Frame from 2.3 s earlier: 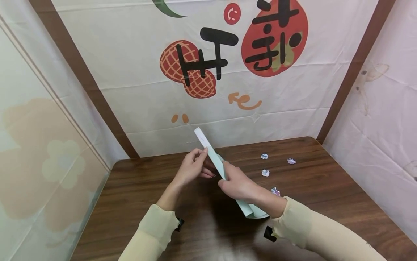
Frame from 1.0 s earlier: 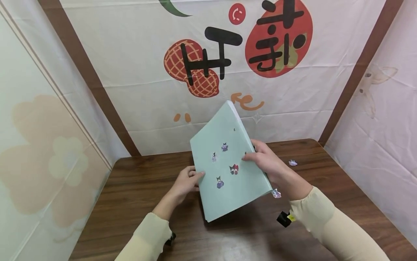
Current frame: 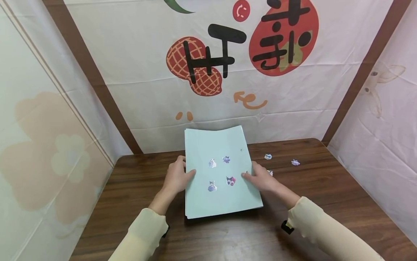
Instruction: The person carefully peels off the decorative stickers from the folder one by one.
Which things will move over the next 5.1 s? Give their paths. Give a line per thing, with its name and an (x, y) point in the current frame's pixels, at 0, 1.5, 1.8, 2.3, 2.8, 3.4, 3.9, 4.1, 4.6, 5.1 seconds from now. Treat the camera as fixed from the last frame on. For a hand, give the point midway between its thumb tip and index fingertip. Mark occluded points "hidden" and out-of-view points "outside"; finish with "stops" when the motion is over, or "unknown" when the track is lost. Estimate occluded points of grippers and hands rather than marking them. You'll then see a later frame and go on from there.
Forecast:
mint green folder: (220, 173) (221, 185) stops
purple cartoon sticker: (227, 159) (225, 173) stops
white and lilac cartoon sticker: (212, 163) (213, 175) stops
pink and purple cartoon sticker: (231, 181) (231, 190) stops
left hand: (183, 164) (184, 180) (185, 180) (195, 176) (197, 178) unknown
right hand: (236, 167) (237, 180) (235, 173) (235, 173) (234, 174) (225, 168) (218, 169) stops

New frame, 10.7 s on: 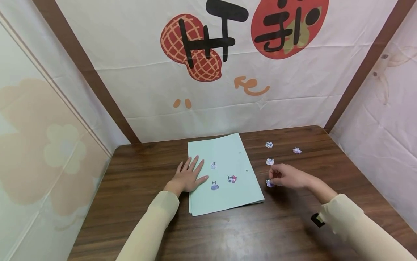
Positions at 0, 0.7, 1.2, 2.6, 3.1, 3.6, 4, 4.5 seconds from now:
purple cartoon sticker: (270, 183) (276, 201) stops
right hand: (262, 181) (268, 197) (267, 196) (234, 169) (211, 165) (208, 163) stops

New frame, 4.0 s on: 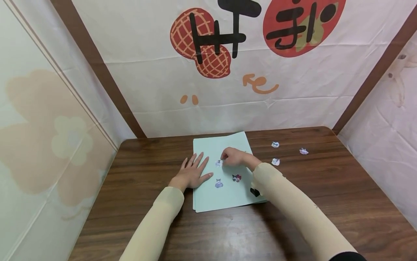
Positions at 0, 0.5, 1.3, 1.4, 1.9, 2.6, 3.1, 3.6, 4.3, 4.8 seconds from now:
white and lilac cartoon sticker: (218, 163) (218, 164) (218, 164) (218, 163) (218, 163) (219, 163) (219, 163) (219, 162) (233, 168) (251, 187)
right hand: (214, 161) (213, 161) (212, 161) (212, 160) (212, 160) (213, 160) (213, 160) (214, 159) (226, 164) (245, 184)

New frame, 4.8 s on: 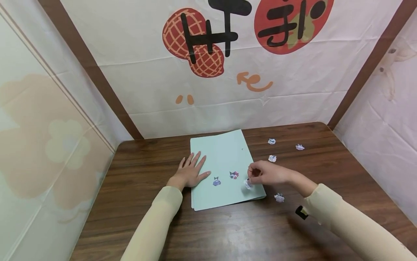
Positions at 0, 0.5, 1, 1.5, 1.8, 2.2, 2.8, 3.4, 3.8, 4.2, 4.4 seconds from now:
white and lilac cartoon sticker: (248, 184) (260, 212) (262, 216) stops
right hand: (241, 181) (251, 207) (254, 212) (253, 211) (253, 213) (250, 216) (240, 192) (224, 176) stops

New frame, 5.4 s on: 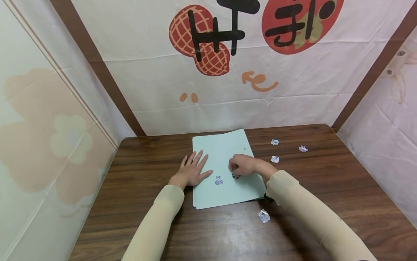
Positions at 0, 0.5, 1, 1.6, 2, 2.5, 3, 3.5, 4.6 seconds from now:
pink and purple cartoon sticker: (235, 175) (235, 176) (235, 176) (236, 176) (235, 174) (234, 175) (234, 173) (234, 175) (235, 187)
right hand: (224, 172) (224, 171) (225, 171) (225, 171) (224, 169) (224, 169) (224, 169) (224, 168) (228, 181)

